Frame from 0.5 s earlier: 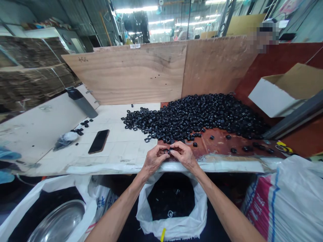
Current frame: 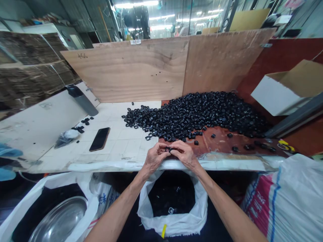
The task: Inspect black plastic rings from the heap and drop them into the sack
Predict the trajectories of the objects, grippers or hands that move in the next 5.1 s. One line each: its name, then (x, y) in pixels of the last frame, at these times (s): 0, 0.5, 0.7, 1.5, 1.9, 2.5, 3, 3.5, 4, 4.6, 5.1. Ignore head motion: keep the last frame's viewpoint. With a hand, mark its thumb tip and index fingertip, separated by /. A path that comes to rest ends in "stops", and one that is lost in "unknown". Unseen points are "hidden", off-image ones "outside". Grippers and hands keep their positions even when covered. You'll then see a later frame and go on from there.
handful of black plastic rings: (168, 149) (168, 150) (169, 150) (168, 150) (168, 150) (166, 166) hidden hidden hidden hidden hidden
small cluster of black plastic rings: hidden hidden hidden hidden hidden (171, 139) (171, 139) (172, 146) (171, 147) (172, 148) (173, 150)
left hand: (170, 154)/(168, 147) (170, 154)/(168, 149) (169, 153)/(168, 149) (169, 153)/(168, 148) (168, 152)/(168, 148) (162, 170)/(168, 167) (161, 147)/(153, 129) (173, 156)/(166, 138) (168, 152)/(169, 145) (169, 152)/(170, 147) (171, 154)/(172, 149)
right hand: (172, 151)/(170, 148) (173, 151)/(170, 149) (172, 151)/(170, 148) (171, 152)/(172, 157) (171, 153)/(170, 153) (166, 164)/(166, 166) (185, 150)/(185, 142) (180, 149)/(178, 144) (177, 150)/(175, 148) stops

